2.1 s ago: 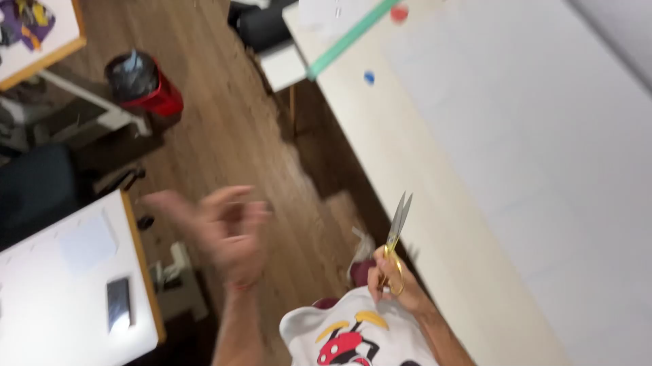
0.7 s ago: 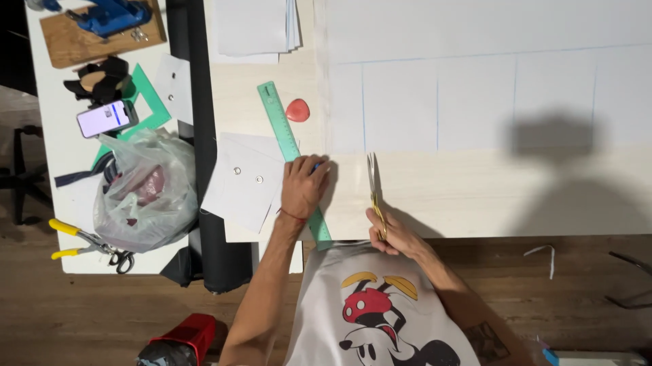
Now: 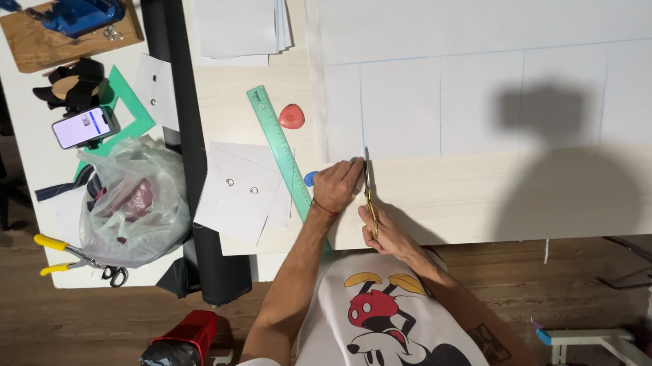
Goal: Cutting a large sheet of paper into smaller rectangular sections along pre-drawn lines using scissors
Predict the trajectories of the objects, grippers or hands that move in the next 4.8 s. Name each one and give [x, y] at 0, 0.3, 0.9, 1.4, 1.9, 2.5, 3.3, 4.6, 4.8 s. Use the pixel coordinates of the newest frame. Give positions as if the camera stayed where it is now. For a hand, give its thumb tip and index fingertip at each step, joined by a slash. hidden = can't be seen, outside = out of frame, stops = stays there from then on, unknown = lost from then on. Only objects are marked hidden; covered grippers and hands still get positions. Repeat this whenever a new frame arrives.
gold-handled scissors: [368, 195] [368, 192] [368, 189] [368, 183] [368, 170] [367, 155] [365, 136] [363, 100] [364, 97]
right hand: [363, 206]/[359, 220] [364, 203]/[360, 218] [364, 203]/[363, 219] [363, 199]/[362, 215] [363, 183]/[360, 201] [361, 168]/[352, 179] [359, 148]/[355, 172] [356, 112]/[354, 136] [355, 109]/[353, 131]

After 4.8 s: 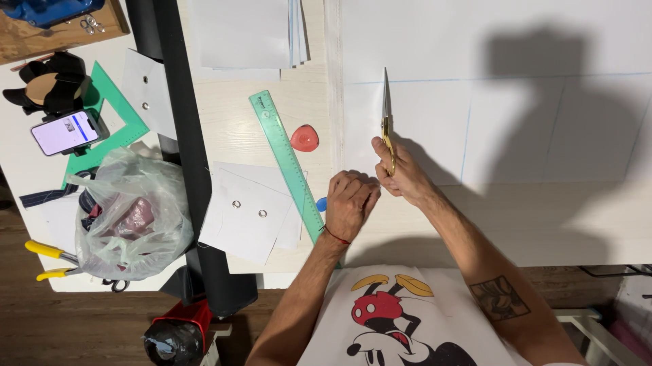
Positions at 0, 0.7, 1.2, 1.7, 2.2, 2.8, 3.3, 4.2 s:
gold-handled scissors: [387, 122] [398, 197] [455, 258] [590, 334] outside outside outside outside
left hand: [379, 184]/[376, 187] [378, 186]/[373, 187] [401, 240]/[395, 220] [529, 361]/[505, 338] outside/[639, 333] outside outside outside
right hand: [378, 137]/[373, 156] [406, 215]/[384, 232] [442, 277]/[438, 284] [566, 348]/[557, 351] outside outside outside outside

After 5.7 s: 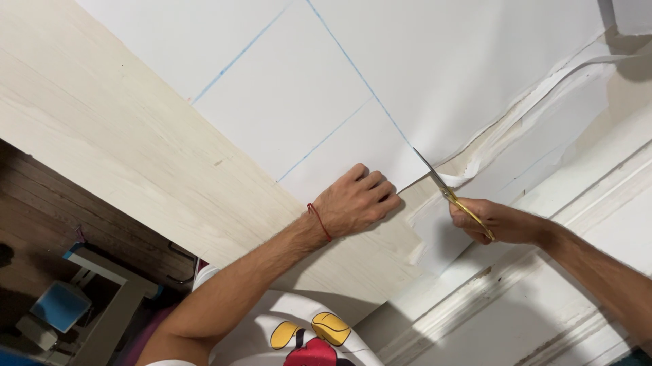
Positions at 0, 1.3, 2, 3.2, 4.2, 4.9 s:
gold-handled scissors: [449, 194] [434, 182] [430, 173] [421, 159] [410, 141] [405, 132]
left hand: [391, 194]/[386, 201] [397, 204]/[387, 198] [396, 204]/[387, 200] [386, 207]/[378, 208] stops
right hand: [451, 220]/[473, 223] [434, 207]/[451, 221] [427, 202]/[441, 212] [422, 184]/[434, 197] [409, 168]/[420, 181] [405, 155]/[409, 170]

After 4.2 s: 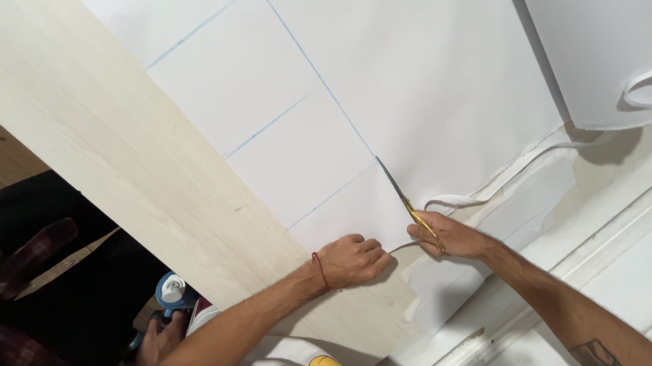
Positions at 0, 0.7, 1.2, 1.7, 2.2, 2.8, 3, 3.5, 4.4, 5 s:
gold-handled scissors: [406, 202] [402, 194] [395, 184] [387, 175] [381, 165] [373, 155] [370, 150] [362, 136] [348, 116] [353, 122]
left hand: [381, 259]/[377, 261] [381, 259]/[376, 262] [383, 259]/[377, 263] [378, 252]/[374, 263] [378, 249]/[372, 264] [373, 250]/[371, 265] [373, 252]/[371, 265] [373, 251]/[372, 265] [373, 257]/[372, 262] [279, 173]/[289, 113]
right hand: [405, 226]/[415, 239] [402, 215]/[405, 228] [396, 205]/[401, 219] [387, 198]/[404, 209] [381, 188]/[401, 198] [374, 177]/[392, 188] [370, 173]/[389, 184] [362, 158]/[381, 170] [349, 136]/[367, 151] [355, 142]/[366, 160]

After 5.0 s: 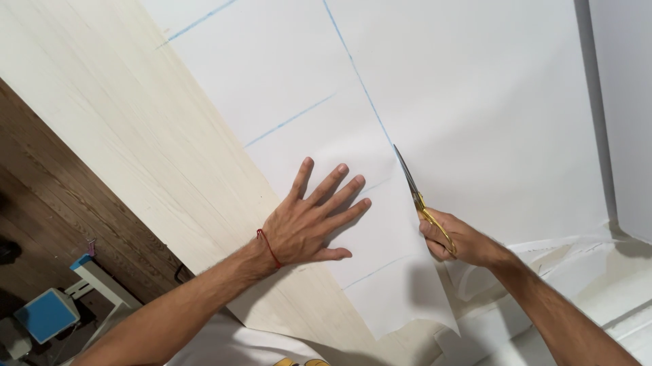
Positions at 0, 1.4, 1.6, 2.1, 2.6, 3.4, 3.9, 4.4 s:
gold-handled scissors: [419, 200] [406, 176] [404, 172] [399, 160] [394, 148] [383, 123] [378, 110] [372, 96]
right hand: [419, 222]/[426, 239] [405, 196]/[411, 216] [404, 192]/[409, 211] [399, 180]/[401, 200] [394, 167]/[398, 188] [383, 140]/[389, 165] [376, 131]/[368, 153] [369, 118]/[371, 142]

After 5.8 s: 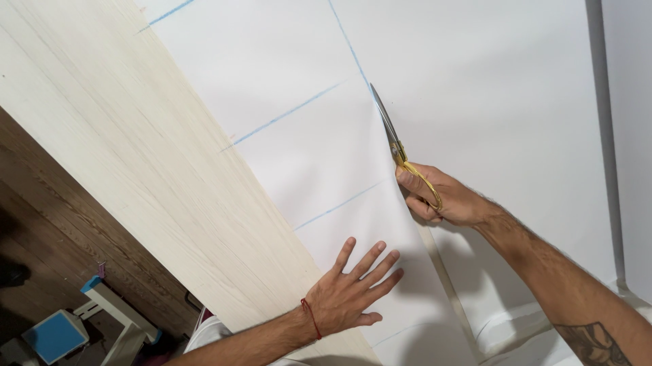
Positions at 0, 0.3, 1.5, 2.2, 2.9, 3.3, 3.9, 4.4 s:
gold-handled scissors: [397, 151] [394, 143] [381, 125] [379, 136] [380, 137] [379, 130] [374, 114] [366, 99]
left hand: [378, 317]/[402, 271] [376, 317]/[400, 272] [370, 326]/[394, 282] [279, 181]/[274, 102] [263, 183]/[260, 101] [263, 184]/[261, 103] [264, 181]/[260, 100] [263, 179]/[259, 99]
right hand: [397, 173]/[398, 195] [393, 165]/[389, 185] [388, 138]/[395, 163] [380, 153]/[380, 178] [381, 161]/[388, 181] [382, 154]/[390, 175] [375, 137]/[383, 159] [370, 120]/[375, 145]

